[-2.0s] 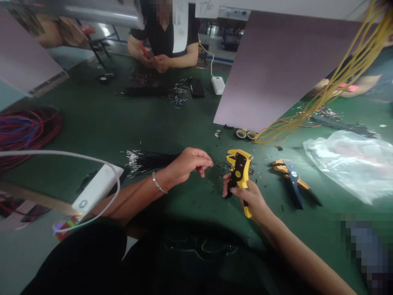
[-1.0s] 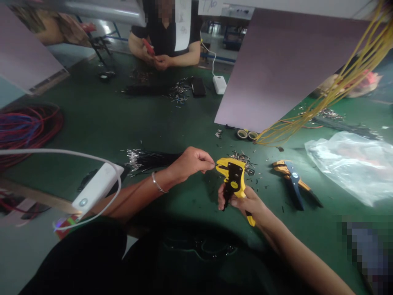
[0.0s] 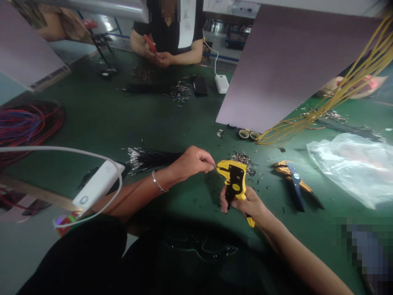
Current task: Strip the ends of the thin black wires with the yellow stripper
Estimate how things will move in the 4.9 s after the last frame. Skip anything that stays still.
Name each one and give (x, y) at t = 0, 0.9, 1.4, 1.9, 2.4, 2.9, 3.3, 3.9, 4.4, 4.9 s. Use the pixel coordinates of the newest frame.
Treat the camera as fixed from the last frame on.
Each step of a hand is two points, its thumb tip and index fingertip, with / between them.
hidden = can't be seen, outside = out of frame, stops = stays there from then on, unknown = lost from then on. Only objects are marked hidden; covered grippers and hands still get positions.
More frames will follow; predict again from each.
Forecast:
right hand: (229, 205)/(224, 197) (225, 203)/(226, 200) (222, 201)/(224, 197) (229, 201)/(225, 193) (228, 205)/(223, 197) (223, 200)/(223, 197) (221, 200)/(223, 195) (227, 197)/(227, 190) (226, 202)/(222, 194) (226, 203)/(221, 196)

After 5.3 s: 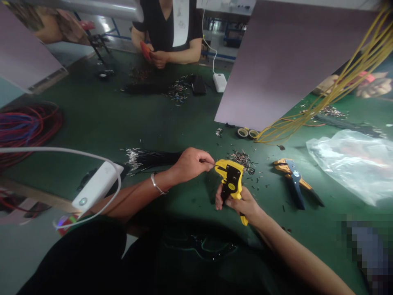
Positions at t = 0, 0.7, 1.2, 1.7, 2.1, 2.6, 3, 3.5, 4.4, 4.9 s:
right hand: (224, 203)/(220, 197) (222, 201)/(222, 198) (220, 200)/(222, 196) (221, 199)/(223, 196) (225, 195)/(226, 190) (224, 199)/(224, 193) (222, 202)/(221, 196) (221, 202)/(220, 198) stops

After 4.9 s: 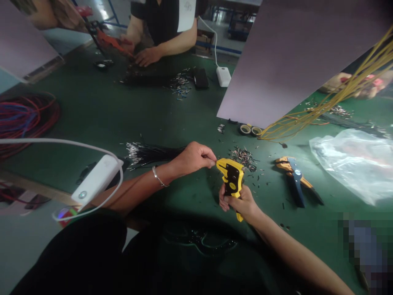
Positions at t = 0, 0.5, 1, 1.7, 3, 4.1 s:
yellow and black wire stripper: (233, 182) (232, 181) (234, 176) (228, 176) (226, 201) (226, 201)
thin black wire: (216, 161) (215, 161) (213, 158) (211, 153) (225, 185) (228, 190)
left hand: (212, 164)/(216, 165) (213, 164)/(216, 163) (213, 161)/(215, 161) (211, 152)/(210, 154) (219, 186)/(222, 189) (224, 189)/(222, 198)
right hand: (222, 198)/(223, 195) (222, 197)/(223, 194) (224, 193)/(226, 188) (226, 189)/(227, 180) (230, 188)/(223, 190) (235, 190)/(231, 195)

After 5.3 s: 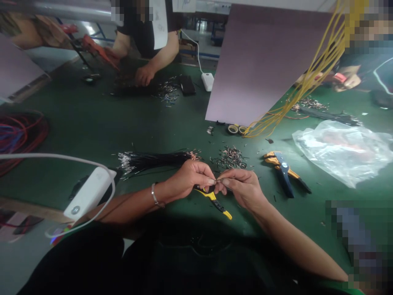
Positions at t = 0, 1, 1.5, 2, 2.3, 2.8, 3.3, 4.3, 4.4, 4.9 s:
yellow and black wire stripper: (212, 197) (206, 190) (206, 191) (201, 204) (232, 179) (231, 177) (228, 177) (223, 178) stops
thin black wire: (217, 181) (207, 162) (205, 161) (203, 159) (203, 158) (200, 154) (197, 151) (204, 162) stops
left hand: (215, 183)/(214, 183) (206, 163)/(203, 164) (205, 161)/(203, 162) (203, 160)/(201, 163) (202, 159)/(200, 161) (199, 155)/(197, 157) (197, 153)/(195, 155) (204, 164)/(203, 164) stops
right hand: (222, 181)/(219, 181) (215, 192)/(214, 183) (216, 204)/(213, 187) (216, 215)/(209, 196) (242, 192)/(240, 178) (237, 201)/(225, 181) (225, 201)/(217, 182) (213, 195)/(209, 181) (214, 195)/(210, 180) (216, 196)/(207, 180)

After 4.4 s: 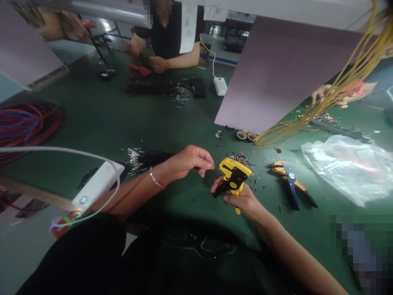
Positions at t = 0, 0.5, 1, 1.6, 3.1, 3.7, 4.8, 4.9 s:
left hand: (214, 168)/(213, 168) (215, 167)/(213, 169) (213, 168)/(211, 170) (210, 170)/(210, 170) (205, 172)/(211, 171) (211, 168)/(211, 168) stops
right hand: (222, 198)/(217, 184) (223, 200)/(215, 183) (222, 198)/(215, 184) (220, 200)/(215, 191) (215, 194)/(221, 196) (216, 192)/(221, 194) stops

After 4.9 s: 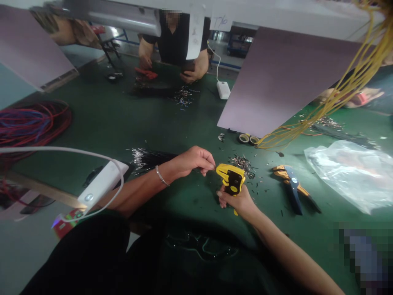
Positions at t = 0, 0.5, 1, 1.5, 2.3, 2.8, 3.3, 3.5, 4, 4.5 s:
yellow and black wire stripper: (233, 184) (234, 182) (237, 179) (240, 176) (235, 178) (234, 179) (237, 177) (234, 176) (232, 177) (232, 178)
thin black wire: (215, 167) (214, 166) (214, 162) (214, 159) (216, 161) (214, 160) (216, 167) (219, 170) (221, 175) (221, 177)
left hand: (214, 169)/(214, 168) (213, 167)/(212, 167) (213, 164)/(212, 164) (212, 160)/(212, 162) (213, 162)/(215, 164) (213, 160)/(213, 162) (214, 168)/(215, 172) (217, 172)/(218, 177) (221, 178)/(219, 184) (220, 180)/(219, 185)
right hand: (216, 191)/(222, 195) (216, 190)/(223, 195) (221, 192)/(222, 190) (225, 191)/(224, 185) (222, 197)/(220, 187) (224, 199)/(220, 188) (228, 199)/(220, 183) (227, 197)/(220, 183) (222, 195)/(219, 191) (215, 188)/(217, 190)

